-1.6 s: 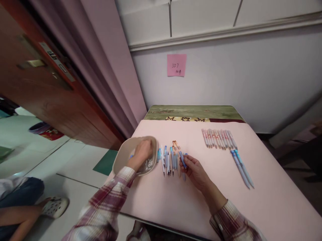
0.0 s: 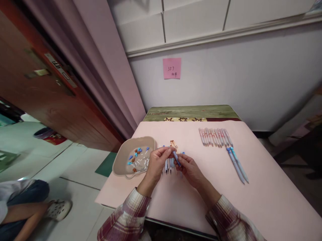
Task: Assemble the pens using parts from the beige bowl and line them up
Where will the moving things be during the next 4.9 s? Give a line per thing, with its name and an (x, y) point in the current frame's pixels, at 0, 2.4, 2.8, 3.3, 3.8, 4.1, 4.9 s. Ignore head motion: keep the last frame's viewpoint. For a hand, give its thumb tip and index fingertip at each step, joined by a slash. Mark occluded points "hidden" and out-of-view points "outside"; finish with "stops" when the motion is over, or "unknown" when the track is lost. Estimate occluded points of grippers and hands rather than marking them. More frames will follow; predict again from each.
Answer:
blue pen upper section: (177, 159) (177, 159) (176, 159) (175, 159) (174, 160) (173, 159) (162, 156)
left hand: (173, 150)/(175, 149) (137, 157)/(139, 156) (141, 155)/(142, 156) (168, 152)/(170, 152) (170, 155)/(174, 149) (170, 156)/(175, 151) (164, 155)/(163, 152)
right hand: (178, 158)/(174, 157) (178, 159)/(176, 159) (177, 159)/(175, 159) (176, 159)/(175, 160) (175, 161)/(174, 162) (175, 162)/(174, 163) (186, 151)/(181, 155)

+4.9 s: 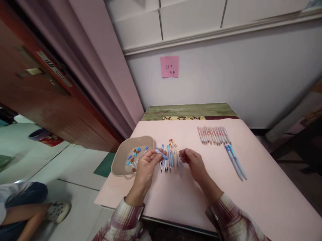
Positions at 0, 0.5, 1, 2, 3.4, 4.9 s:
blue pen upper section: (162, 155) (145, 153) (148, 154) (154, 165) (156, 171) (135, 164)
white ink refill: hidden hidden hidden (178, 160) (168, 174) (149, 162)
left hand: (163, 154)/(162, 151) (145, 151)/(144, 149) (148, 153)/(148, 148) (154, 164)/(155, 162) (160, 171)/(163, 170) (137, 163)/(136, 160)
right hand: (186, 150)/(180, 153) (174, 164)/(173, 165) (174, 169)/(174, 172) (185, 170)/(187, 175) (181, 180)/(183, 182) (179, 174)/(186, 173)

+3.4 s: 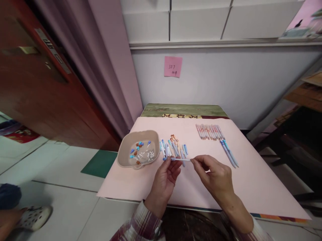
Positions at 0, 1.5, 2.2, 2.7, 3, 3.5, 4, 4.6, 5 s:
blue pen upper section: (167, 159) (145, 153) (142, 153) (146, 154) (147, 154) (153, 153) (160, 153) (167, 157) (169, 156)
pale blue pen barrel: (181, 157) (181, 157) (183, 156) (187, 156) (191, 157) (189, 158) (186, 160) (187, 163) (187, 163)
white ink refill: (181, 159) (159, 151) (157, 152) (161, 152) (161, 153) (167, 154) (171, 155) hidden hidden
left hand: (170, 158)/(173, 157) (147, 152)/(147, 149) (147, 152)/(148, 151) (150, 153)/(151, 151) (153, 152)/(154, 152) (159, 151)/(159, 152) (167, 151)/(167, 152) (174, 156)/(174, 157) (176, 156)/(176, 157)
right hand: (196, 161)/(196, 163) (184, 163)/(189, 163) (187, 163)/(189, 165) (190, 158)/(190, 159) (197, 161)/(194, 157) (196, 161)/(193, 158) (195, 164)/(191, 159) (196, 168)/(196, 164) (195, 165)/(195, 169)

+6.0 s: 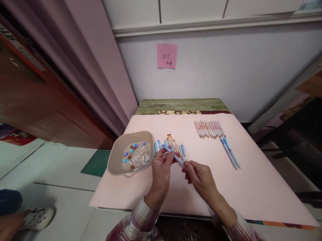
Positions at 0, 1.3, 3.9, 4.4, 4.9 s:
blue pen upper section: (168, 149) (170, 145) (183, 156) (184, 145) (187, 145)
pale blue pen barrel: (180, 161) (176, 155) (189, 167) (194, 157) (197, 156)
small blue push cap: hidden hidden (142, 136) (181, 137) (184, 139)
left hand: (174, 151)/(171, 148) (177, 146)/(175, 148) (151, 134)/(150, 132) (184, 132)/(181, 131) (189, 134)/(185, 133)
right hand: (185, 163)/(184, 173) (174, 160)/(177, 162) (187, 161)/(185, 162) (196, 164)/(193, 164) (198, 163)/(196, 162)

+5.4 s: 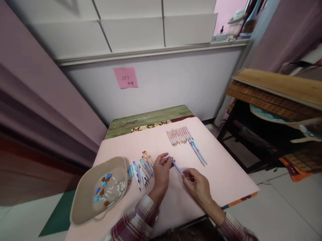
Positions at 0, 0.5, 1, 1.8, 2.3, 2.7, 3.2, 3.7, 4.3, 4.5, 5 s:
blue pen upper section: (173, 163) (193, 147) stops
pale blue pen barrel: (180, 171) (197, 155) (198, 158) (199, 163) stops
small blue push cap: (169, 157) (190, 143) (191, 146) stops
left hand: (173, 158)/(168, 154) (179, 178)/(176, 177) (178, 190)/(175, 187) (151, 206)/(151, 204) (103, 199)/(101, 195) (105, 194)/(106, 193) (97, 192)/(97, 192) (111, 191)/(115, 188) (117, 192)/(120, 190) (122, 191)/(125, 190) (117, 191)/(119, 189)
right hand: (185, 177)/(184, 177) (198, 158)/(198, 159) (188, 161)/(189, 161) (164, 169)/(158, 162) (162, 163)/(164, 156) (161, 159)/(163, 156) (161, 160)/(163, 157) (160, 161)/(162, 161) stops

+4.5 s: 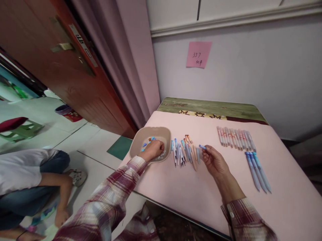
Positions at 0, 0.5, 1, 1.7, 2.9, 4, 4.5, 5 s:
blue pen upper section: (203, 147) (203, 147) (201, 147) (201, 146) (198, 144) (197, 152) stops
small white plastic insert: hidden hidden (163, 137) (199, 142) (199, 141) hidden hidden hidden
left hand: (161, 152)/(163, 153) (157, 150)/(159, 149) (162, 140)/(164, 139) (197, 143)/(202, 142) (198, 140)/(199, 141) (156, 145)/(159, 144) (154, 147)/(155, 147) (159, 146)/(160, 146)
right hand: (206, 148)/(206, 148) (206, 148)/(206, 147) (205, 148)/(203, 147) (207, 147)/(204, 147) (207, 149)/(202, 145) (198, 153)/(196, 151) stops

